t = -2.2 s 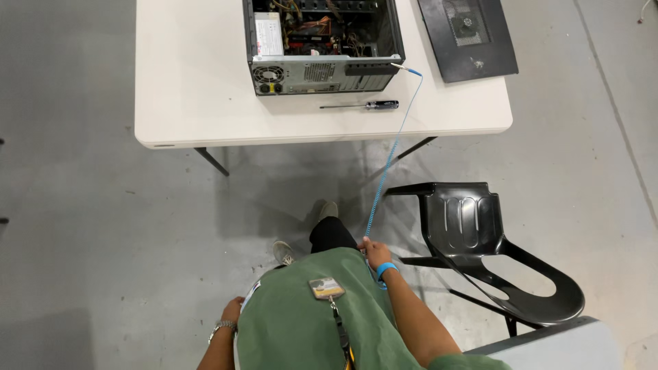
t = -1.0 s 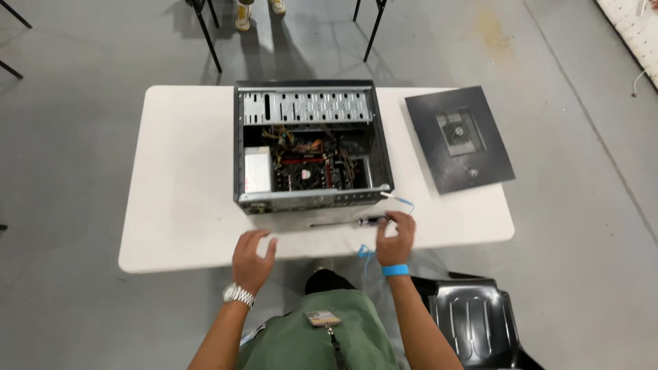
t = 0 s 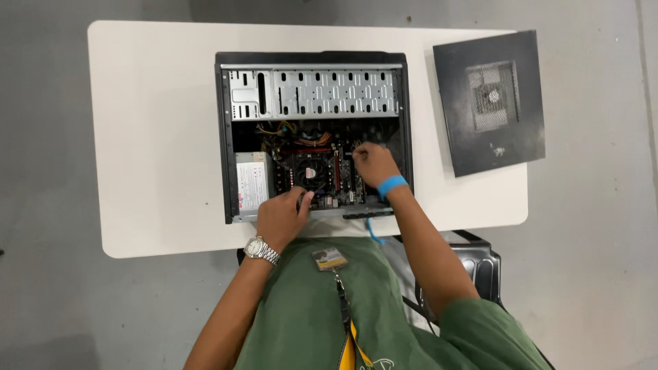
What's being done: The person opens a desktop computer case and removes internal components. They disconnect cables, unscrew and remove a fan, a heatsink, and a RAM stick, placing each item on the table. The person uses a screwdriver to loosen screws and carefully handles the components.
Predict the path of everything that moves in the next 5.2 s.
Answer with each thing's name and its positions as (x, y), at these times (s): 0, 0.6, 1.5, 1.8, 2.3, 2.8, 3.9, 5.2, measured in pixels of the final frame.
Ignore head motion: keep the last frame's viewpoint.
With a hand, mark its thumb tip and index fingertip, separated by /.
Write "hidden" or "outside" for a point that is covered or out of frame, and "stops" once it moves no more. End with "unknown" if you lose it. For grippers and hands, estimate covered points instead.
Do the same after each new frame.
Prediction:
black coiled cable: hidden hidden hidden hidden hidden (286, 154) (213, 160) (214, 163)
left hand: (312, 197)/(302, 198) (309, 194)/(302, 194) (266, 131)/(259, 140) (264, 128)/(260, 137) (272, 134)/(271, 146) (298, 159)/(289, 148) (199, 195)/(181, 194) (360, 235)/(353, 210)
right hand: (354, 154)/(355, 153) (346, 147)/(352, 151) (358, 186)/(361, 176) (358, 187)/(359, 185) (355, 188)/(357, 187) (355, 189)/(355, 188) (360, 173)/(356, 171) (355, 166)/(359, 163)

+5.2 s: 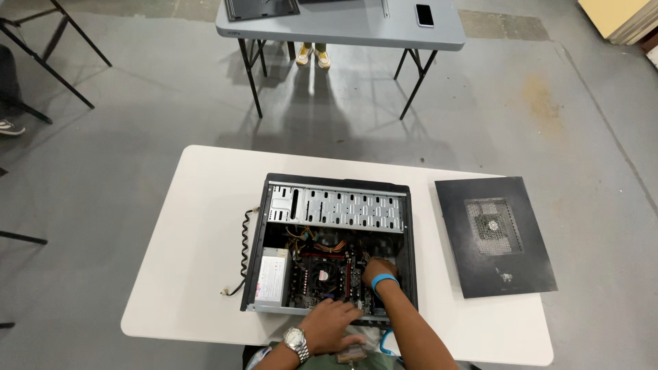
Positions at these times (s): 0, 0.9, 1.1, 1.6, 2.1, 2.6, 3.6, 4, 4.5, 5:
open black computer case: (332, 248) (332, 248) (332, 248) (332, 248) (333, 247) (330, 245) (327, 261) stops
left hand: (367, 342)/(362, 315) (367, 324)/(350, 323) (371, 325)/(360, 301) (367, 327)/(358, 310) (353, 331)/(354, 316) (349, 326)/(355, 308) (310, 315)/(312, 310) (302, 316)/(312, 309) (303, 317)/(314, 310) (296, 320)/(314, 309)
right hand: (368, 275)/(373, 274) (369, 273)/(368, 279) (358, 274)/(368, 281) (360, 297)/(378, 298) (366, 295)/(374, 296) (372, 279)/(380, 276) (368, 299)/(369, 305) (366, 302)/(368, 307) (366, 303)/(367, 307) (371, 302)/(368, 302)

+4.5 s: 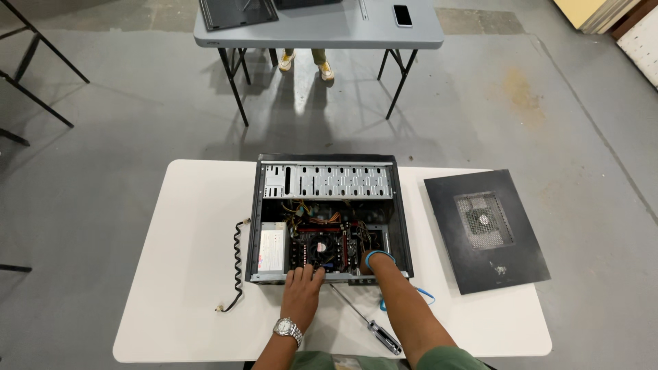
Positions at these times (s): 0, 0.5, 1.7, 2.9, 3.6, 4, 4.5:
left hand: (312, 280)/(321, 273) (305, 284)/(321, 272) (328, 281)/(325, 271) stops
right hand: (368, 270)/(370, 272) (372, 269)/(370, 268) (376, 250)/(383, 251) (369, 253)/(374, 252) stops

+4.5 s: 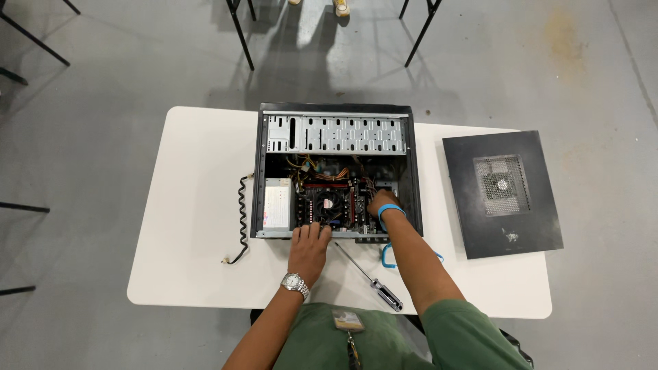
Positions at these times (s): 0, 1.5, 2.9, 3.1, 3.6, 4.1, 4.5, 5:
right hand: (369, 208)/(377, 208) (377, 186)/(379, 178) (349, 178)/(349, 170) (349, 179)/(351, 172) (351, 182)/(346, 174) (353, 180)/(345, 175) (355, 174)/(357, 171) (340, 167)/(337, 166)

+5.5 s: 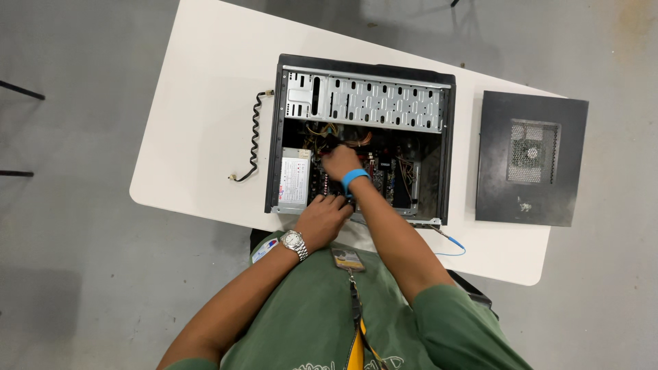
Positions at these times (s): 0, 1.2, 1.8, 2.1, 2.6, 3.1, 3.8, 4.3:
left hand: (346, 216)/(348, 211) (324, 209)/(321, 211) (320, 211)/(309, 217) (319, 211)/(309, 218) (321, 212)/(312, 220) (331, 214)/(313, 219) (338, 213)/(316, 215) (341, 210)/(318, 215)
right hand: (324, 158)/(327, 163) (306, 151)/(318, 161) (319, 157)/(326, 158) (314, 157)/(332, 155) (318, 157)/(337, 156) (311, 153)/(325, 162) (320, 155)/(331, 167) (328, 161)/(327, 168)

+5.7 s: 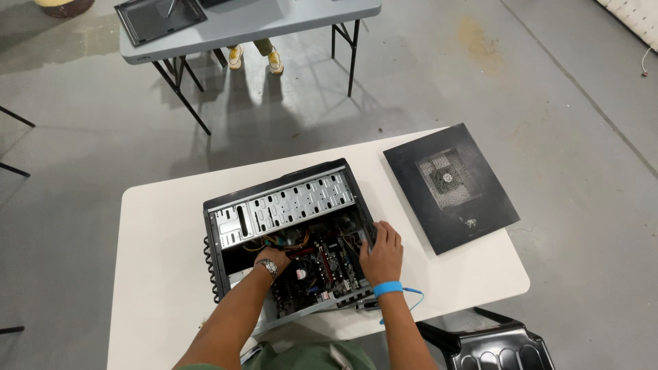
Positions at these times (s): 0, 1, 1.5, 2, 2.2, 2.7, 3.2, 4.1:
left hand: (275, 265)/(274, 270) (282, 262)/(279, 268) (283, 269)/(280, 270) (268, 261)/(278, 252) (266, 269)/(269, 259) (246, 263)/(246, 261) (244, 269)/(241, 271) (242, 267)/(241, 266)
right hand: (366, 239)/(375, 225) (367, 246)/(378, 229) (376, 254)/(381, 229) (367, 248)/(374, 229) (344, 241)/(341, 234) (286, 297)/(286, 301) (295, 308)/(294, 303) (296, 302)/(298, 295)

